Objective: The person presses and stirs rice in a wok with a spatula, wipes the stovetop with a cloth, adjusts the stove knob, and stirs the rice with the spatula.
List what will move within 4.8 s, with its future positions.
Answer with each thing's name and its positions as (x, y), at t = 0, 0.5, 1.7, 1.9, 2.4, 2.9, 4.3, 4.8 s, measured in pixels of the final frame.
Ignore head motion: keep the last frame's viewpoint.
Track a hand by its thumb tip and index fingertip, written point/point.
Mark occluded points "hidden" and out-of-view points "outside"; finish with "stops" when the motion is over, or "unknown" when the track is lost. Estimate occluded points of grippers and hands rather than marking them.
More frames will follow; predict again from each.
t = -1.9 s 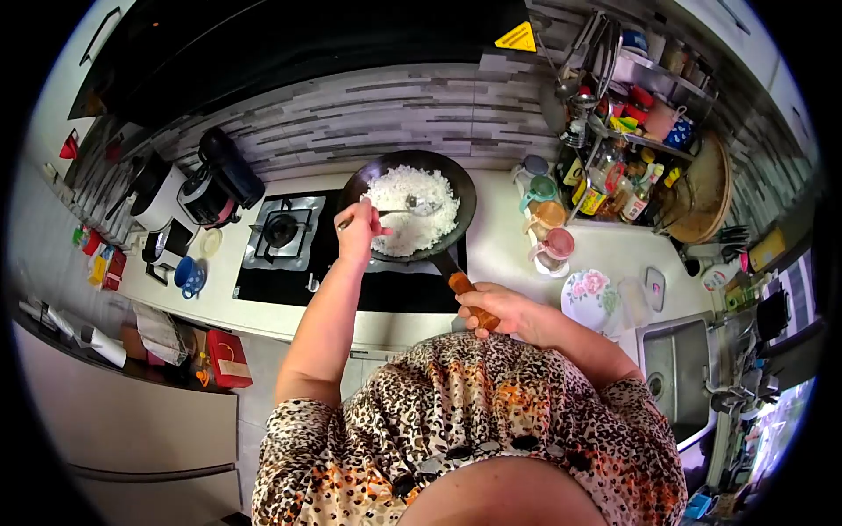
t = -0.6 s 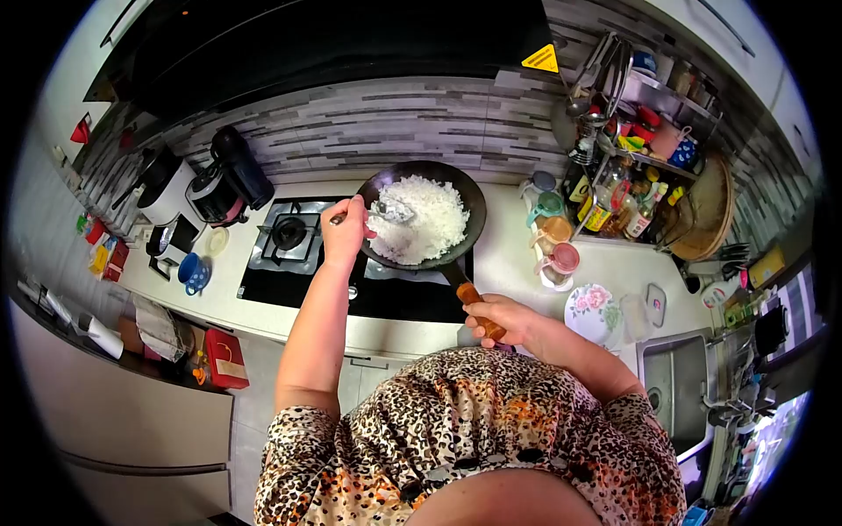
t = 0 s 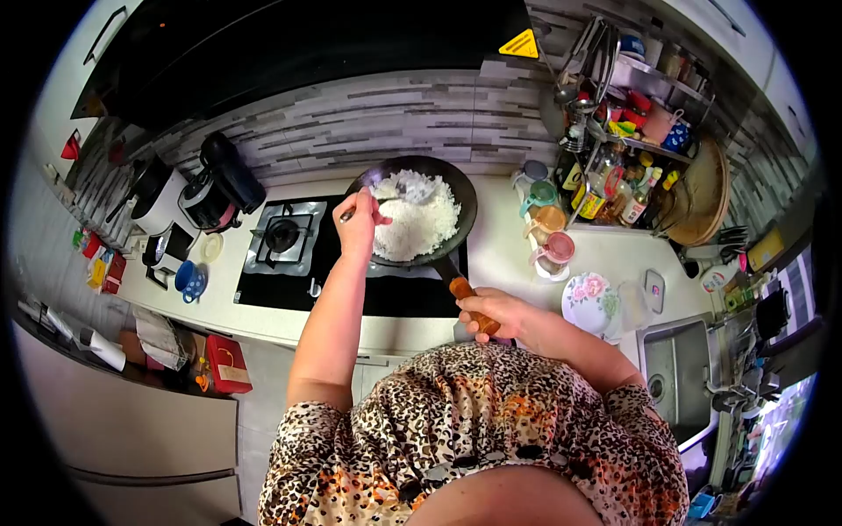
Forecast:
metal spatula: (391, 199) (391, 197) (372, 214) (360, 222) (404, 214) (367, 218) (370, 219) (376, 231)
left hand: (367, 191)/(377, 209) (370, 193)/(379, 212) (365, 184)/(362, 203) (349, 221)/(357, 238) (408, 238)/(399, 243) (356, 175)/(353, 184) (342, 177)/(337, 194) (350, 198)/(352, 207)

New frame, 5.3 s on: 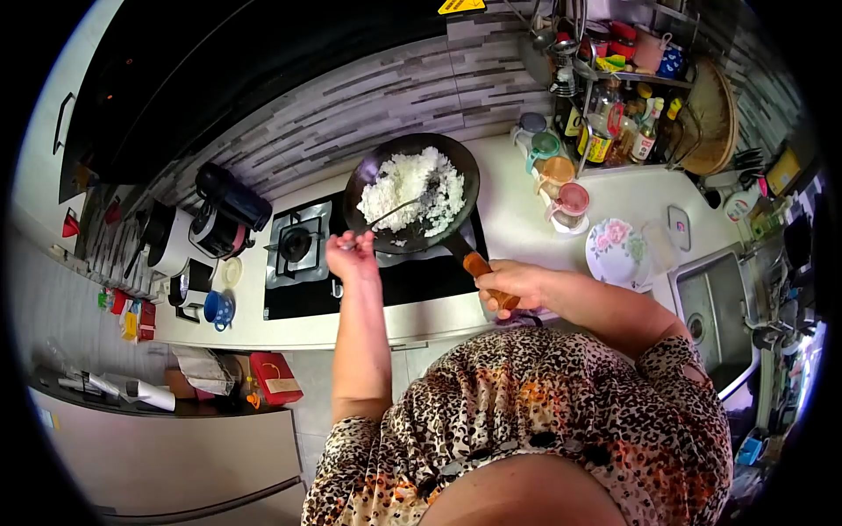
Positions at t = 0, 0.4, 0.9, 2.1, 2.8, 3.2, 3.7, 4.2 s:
metal spatula: (393, 212) (363, 203) (356, 216) (364, 222) (371, 242) (360, 231) (403, 202) (382, 181)
left hand: (331, 236)/(340, 243) (307, 172)/(309, 187) (315, 178)/(312, 192) (306, 224)/(318, 236) (338, 254)/(349, 261) (326, 235)/(333, 246) (411, 236)/(410, 239) (322, 164)/(330, 176)
right hand: (477, 287)/(482, 287) (476, 286)/(481, 285) (473, 288)/(478, 285) (461, 290)/(464, 292) (474, 293)/(479, 291) stops

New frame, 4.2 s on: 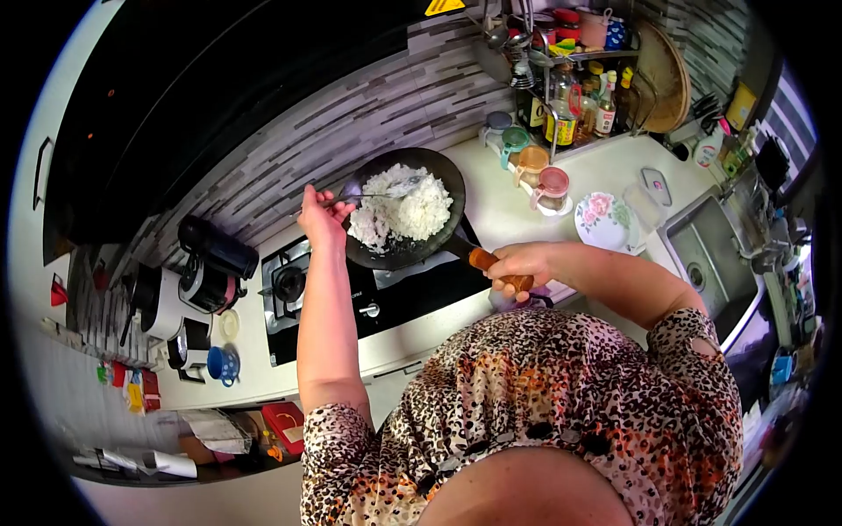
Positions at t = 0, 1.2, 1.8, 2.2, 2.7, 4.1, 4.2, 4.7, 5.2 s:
metal spatula: (374, 196) (365, 206) (354, 252) (363, 219) (386, 205) (344, 220) (345, 222) (382, 229) (385, 237)
left hand: (312, 189)/(322, 199) (352, 213)/(358, 226) (316, 237)/(333, 249) (340, 202)/(354, 218) (351, 181)/(364, 191) (329, 188)/(337, 213) (335, 190)/(343, 215) (410, 275)/(401, 275) (413, 292)/(404, 290)

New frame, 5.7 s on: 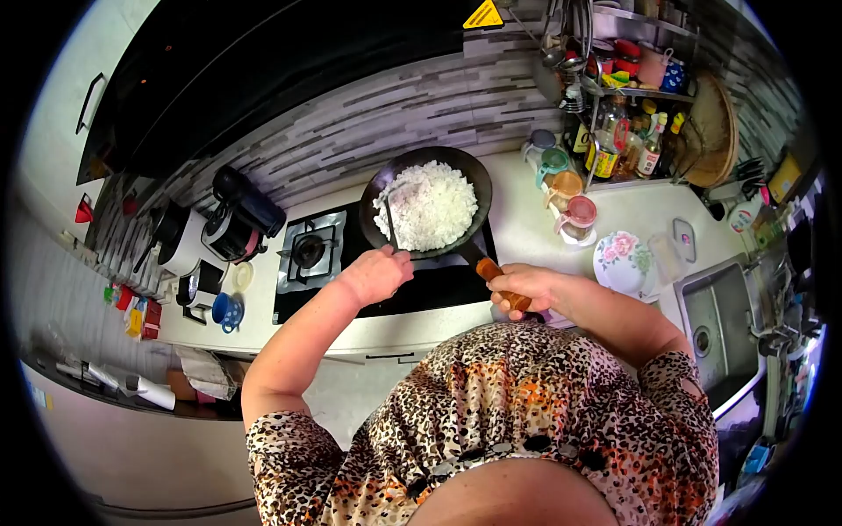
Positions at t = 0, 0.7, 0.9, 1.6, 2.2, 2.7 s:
metal spatula: (389, 221) (421, 233) (423, 236) (453, 234) stops
black wok with wooden handle: (426, 205) (425, 206) (421, 207) (445, 201) stops
gray and purple cloth: (508, 316) (508, 316) (508, 316) (508, 316) (532, 292) (522, 303)
left hand: (405, 278)/(398, 275) (426, 294)/(425, 291) (436, 300)/(440, 291) (407, 444)/(400, 435) (415, 387)/(414, 379) (485, 333)/(485, 324)
right hand: (491, 290)/(495, 291) (490, 291)/(492, 289) (486, 289)/(489, 287) (546, 296)/(547, 290) (542, 311)/(540, 287) (535, 314)/(536, 302)

